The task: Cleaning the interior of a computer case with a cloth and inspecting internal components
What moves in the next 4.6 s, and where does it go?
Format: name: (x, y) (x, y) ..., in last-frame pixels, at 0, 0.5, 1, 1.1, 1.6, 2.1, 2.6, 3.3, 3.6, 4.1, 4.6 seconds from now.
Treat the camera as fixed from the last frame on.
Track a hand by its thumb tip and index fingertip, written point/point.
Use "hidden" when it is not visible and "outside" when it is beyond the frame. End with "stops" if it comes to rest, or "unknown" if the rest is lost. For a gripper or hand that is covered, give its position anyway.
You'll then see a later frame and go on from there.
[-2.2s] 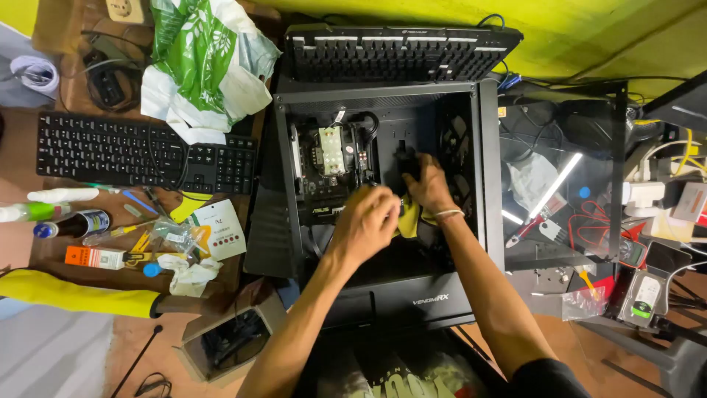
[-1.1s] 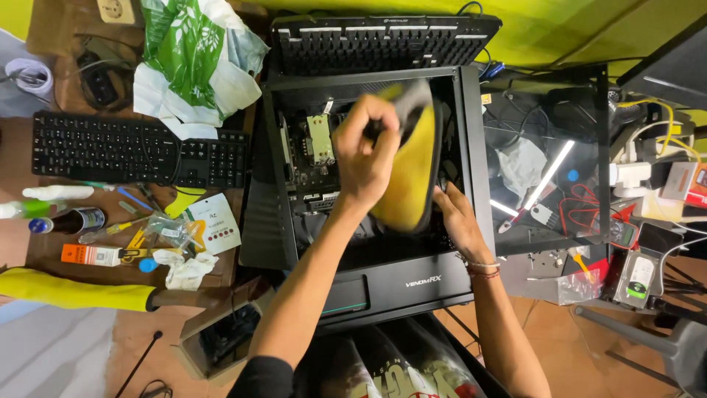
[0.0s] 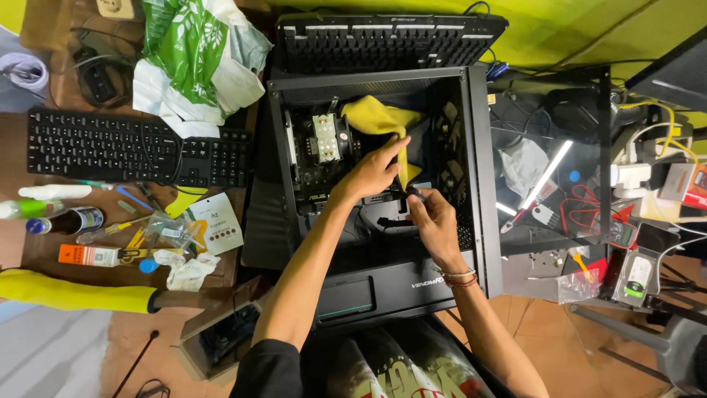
yellow and grey microfiber cloth: (384, 127) (351, 111) (305, 164) stops
black graphics card power cable: (413, 197) (409, 194) (404, 194) (402, 194) (401, 190) (398, 191) (398, 192) (399, 202) (400, 199) stops
left hand: (398, 165)/(411, 134) (310, 102)/(307, 87) (367, 198)/(367, 177) (371, 199)/(379, 175) (386, 197)/(389, 184) (386, 196)/(388, 186) (383, 196)/(389, 183) (389, 196)/(392, 188) (386, 196)/(385, 191) stops
right hand: (411, 196)/(407, 195) (401, 189)/(407, 193) (397, 189)/(402, 198) (395, 189)/(401, 194) (397, 185)/(403, 189) (388, 185)/(399, 189) (390, 188)/(398, 191) (397, 192)/(392, 191) stops

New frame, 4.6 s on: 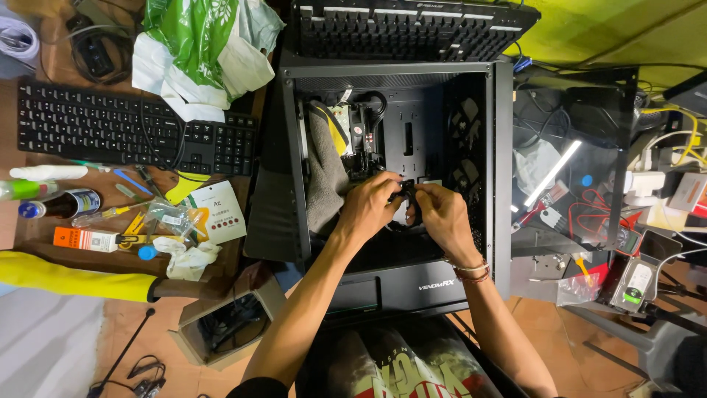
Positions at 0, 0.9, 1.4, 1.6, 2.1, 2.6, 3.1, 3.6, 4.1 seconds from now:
yellow and grey microfiber cloth: (325, 166) (325, 166) (325, 166) (325, 166) (325, 166) (325, 166) (325, 166) (371, 187) (454, 219)
left hand: (400, 199)/(398, 194) (400, 202)/(404, 191) (401, 202)/(403, 179) (400, 203)/(402, 180) (386, 206)/(392, 185) (391, 208)/(391, 190) (389, 208)/(394, 186) (470, 187)/(451, 170) (415, 223)/(409, 205)
right hand: (417, 196)/(409, 191) (427, 192)/(415, 200) (417, 189)/(415, 200) (413, 188)/(414, 198) (407, 188)/(418, 196) (406, 189)/(416, 201) (405, 191)/(413, 208) (407, 255)/(410, 218) (494, 214)/(491, 225)

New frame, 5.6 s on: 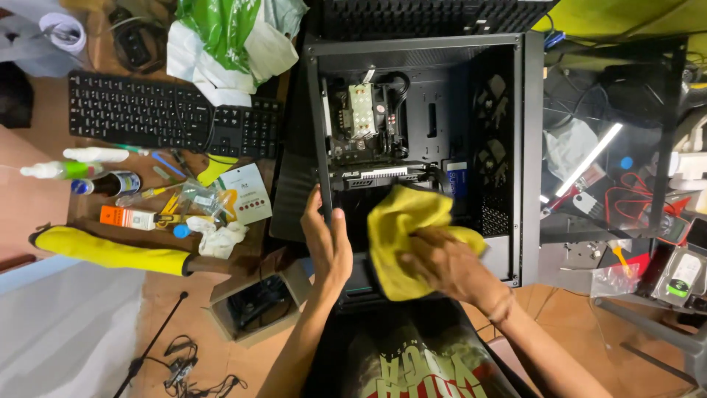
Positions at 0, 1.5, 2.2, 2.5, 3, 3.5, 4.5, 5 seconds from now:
yellow and grey microfiber cloth: (414, 238) (440, 259) (452, 276) (451, 260) (389, 253) (460, 250) (424, 105) (435, 112)
left hand: (335, 214)/(318, 190) (324, 223)/(321, 204) (306, 233)/(318, 212) (305, 231)/(319, 211) (311, 224)/(320, 209) (313, 216)/(318, 202) (328, 204)/(325, 194) (331, 196)/(326, 186)
right hand: (399, 264)/(407, 251) (454, 282)/(434, 252) (460, 322)/(441, 290) (418, 284)/(424, 248) (347, 246)/(351, 244) (441, 239)/(443, 230) (418, 126)/(425, 96) (419, 122)/(460, 100)

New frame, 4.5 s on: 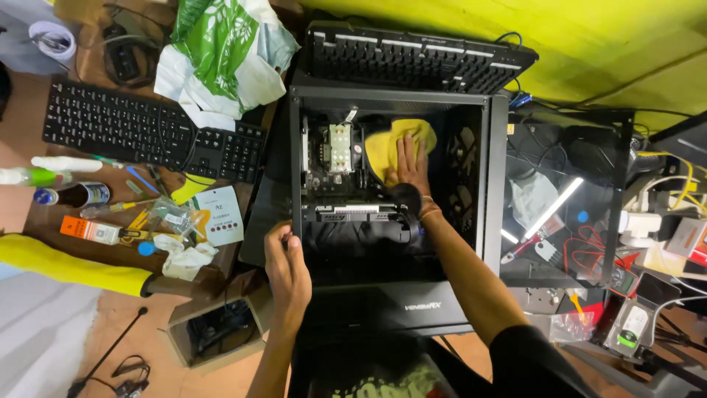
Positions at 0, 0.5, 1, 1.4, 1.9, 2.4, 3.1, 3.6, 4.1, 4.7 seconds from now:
yellow and grey microfiber cloth: (398, 148) (409, 154) (410, 162) (417, 192) (454, 199) (439, 209) (421, 148) (450, 156) (439, 165) (429, 162)
left hand: (290, 240)/(289, 229) (293, 233)/(291, 222) (292, 232)/(290, 222) (304, 235)/(293, 226) (429, 232)/(440, 167) (430, 188)/(443, 175) (451, 143)/(431, 133) (469, 127)/(464, 120) (457, 158)/(453, 143) (449, 160)/(447, 160)
right hand: (390, 167)/(398, 140) (393, 162)/(431, 146) (388, 183)/(405, 169) (415, 200)/(425, 202) (444, 204)/(458, 213) (445, 226)/(467, 218) (470, 176)/(498, 154) (483, 176)/(505, 151) (488, 180)/(509, 152) (490, 181)/(508, 153)

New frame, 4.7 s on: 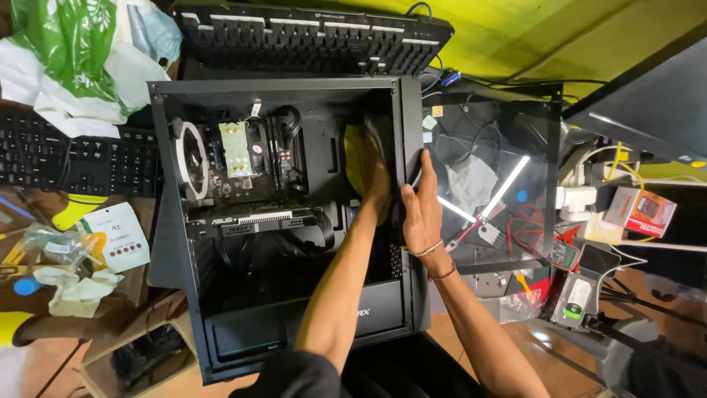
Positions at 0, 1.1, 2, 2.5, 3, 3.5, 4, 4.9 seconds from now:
yellow and grey microfiber cloth: (365, 157) (394, 242) (367, 141) (376, 194) (377, 248) (357, 249) (306, 305) (201, 279)
left hand: (384, 154)/(386, 153) (416, 255)/(411, 260) (381, 123)/(382, 120) (388, 195)/(390, 203) (399, 267)/(398, 274) (344, 274)/(353, 287) (281, 315)/(294, 285) (100, 285)/(122, 262)
right hand: (407, 183)/(427, 149) (468, 193)/(466, 163) (456, 183)/(448, 155) (453, 181)/(444, 155) (453, 187)/(442, 160) (408, 230)/(392, 184) (360, 280)/(348, 283) (149, 307)/(169, 272)

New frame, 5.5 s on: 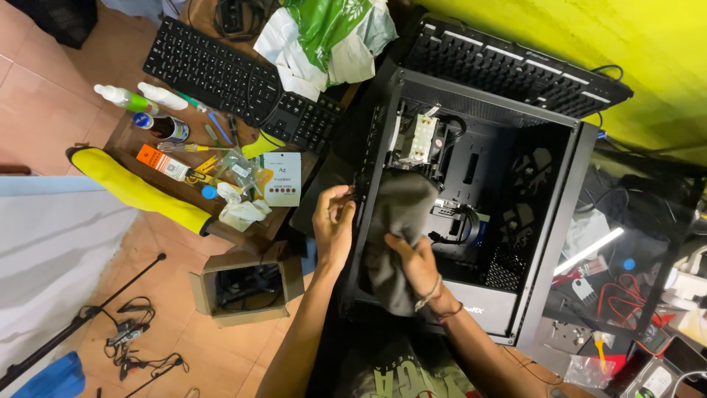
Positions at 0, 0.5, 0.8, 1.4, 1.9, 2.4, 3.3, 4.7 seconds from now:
yellow and grey microfiber cloth: (398, 232) (425, 232) (424, 231) (423, 229) (488, 199) (439, 185) (492, 258) (480, 209)
left hand: (351, 203)/(345, 189) (357, 203)/(358, 192) (358, 205)/(359, 196) (356, 211)/(349, 193) (356, 211)/(353, 198) (360, 200)/(353, 185) (371, 205)/(369, 166) (416, 196)/(414, 173)
right hand: (387, 239)/(381, 236) (427, 229)/(427, 219) (424, 226)/(423, 216) (423, 221)/(424, 212) (466, 209)/(470, 202) (426, 215)/(432, 183) (474, 242)/(484, 222) (501, 210)/(508, 209)

